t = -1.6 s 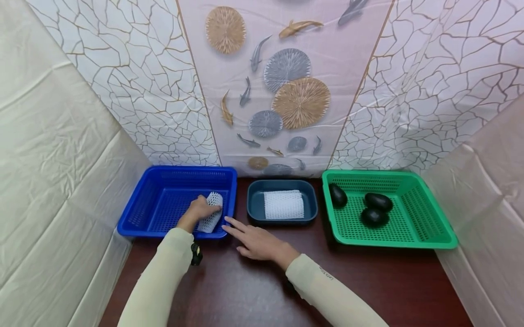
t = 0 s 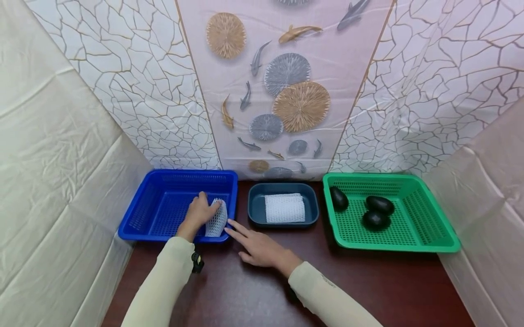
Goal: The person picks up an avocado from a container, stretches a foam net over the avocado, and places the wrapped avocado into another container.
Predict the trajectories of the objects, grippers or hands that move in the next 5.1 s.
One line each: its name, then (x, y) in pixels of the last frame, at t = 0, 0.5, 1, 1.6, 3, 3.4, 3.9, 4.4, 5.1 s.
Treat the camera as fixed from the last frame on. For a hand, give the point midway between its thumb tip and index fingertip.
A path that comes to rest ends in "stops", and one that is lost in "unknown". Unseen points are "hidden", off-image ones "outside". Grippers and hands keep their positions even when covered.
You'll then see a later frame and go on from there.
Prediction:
dark green avocado: (376, 221) (376, 221) (376, 221) (376, 221) (376, 221) (370, 219) (370, 220) (369, 219) (364, 212)
left hand: (218, 197) (223, 193) (238, 194) (266, 209) (277, 226) (275, 224) stops
right hand: (238, 240) (257, 233) (290, 222) (323, 212) (370, 219) (371, 219) (371, 220) (371, 219) (362, 211)

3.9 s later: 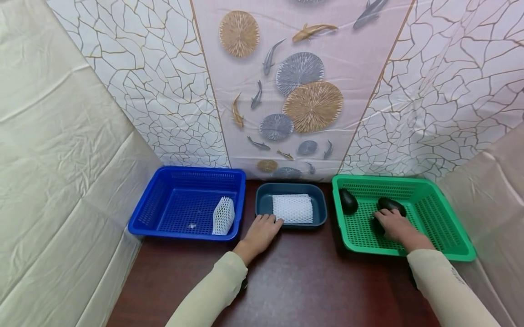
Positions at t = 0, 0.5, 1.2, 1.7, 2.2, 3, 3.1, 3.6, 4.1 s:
dark green avocado: (381, 224) (381, 223) (375, 216) (370, 211) (351, 213) (316, 242) (314, 245) (313, 257) (315, 258)
right hand: (381, 224) (381, 223) (372, 215) (368, 209) (353, 212) (320, 240) (318, 243) (316, 252) (318, 254)

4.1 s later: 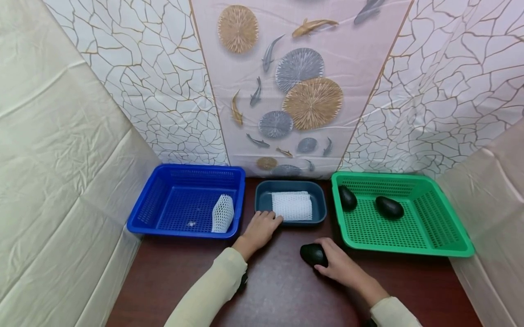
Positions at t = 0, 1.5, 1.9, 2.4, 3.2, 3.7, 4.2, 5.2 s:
white foam net sleeve: (292, 207) (292, 207) (292, 207) (292, 207) (295, 208) (293, 205) (297, 207) (306, 212)
left hand: (282, 221) (289, 210) (292, 203) (292, 205) (291, 206) (288, 199) (291, 201) (308, 207)
right hand: (318, 251) (316, 244) (317, 226) (316, 205) (319, 199) (325, 198) (320, 206) (323, 212)

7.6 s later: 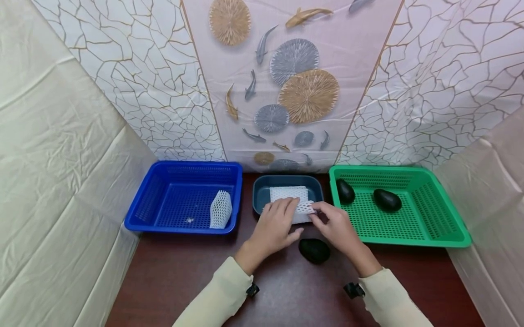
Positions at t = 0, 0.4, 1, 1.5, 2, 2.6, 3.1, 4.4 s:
white foam net sleeve: (300, 211) (299, 211) (298, 212) (297, 216) (295, 218) (297, 215) (294, 213) (281, 213)
left hand: (304, 211) (299, 209) (304, 212) (300, 209) (295, 207) (305, 213) (295, 211) (284, 211)
right hand: (314, 212) (313, 212) (311, 216) (316, 219) (316, 224) (315, 216) (318, 211) (315, 246)

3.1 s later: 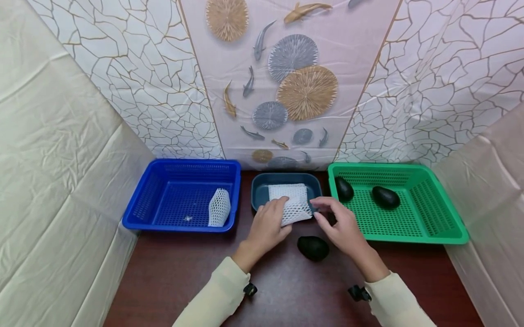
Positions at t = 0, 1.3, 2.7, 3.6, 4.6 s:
dark green avocado: (313, 248) (312, 248) (317, 225) (312, 213) (304, 216)
white foam net sleeve: (293, 211) (280, 211) (278, 209) (283, 212) (291, 217)
left hand: (294, 209) (282, 209) (280, 207) (285, 210) (296, 215)
right hand: (317, 209) (314, 244) (319, 223) (317, 212) (312, 215)

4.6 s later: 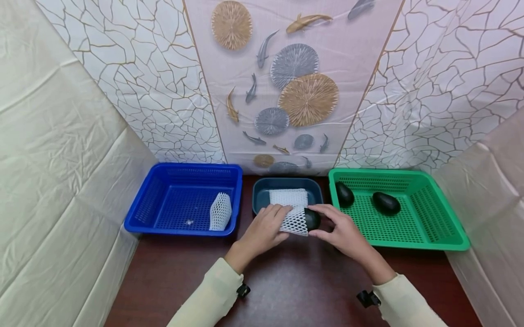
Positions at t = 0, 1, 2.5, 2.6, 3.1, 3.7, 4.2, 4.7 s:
dark green avocado: (305, 220) (294, 226) (298, 219) (298, 219) (295, 223) (290, 223) (269, 212) (239, 196)
white foam net sleeve: (292, 221) (292, 226) (293, 219) (293, 219) (293, 223) (291, 223) (272, 212) (241, 195)
left hand: (297, 219) (301, 226) (292, 216) (294, 216) (297, 220) (296, 222) (276, 210) (248, 194)
right hand: (313, 219) (303, 225) (313, 217) (313, 218) (307, 222) (302, 221) (297, 216) (282, 217)

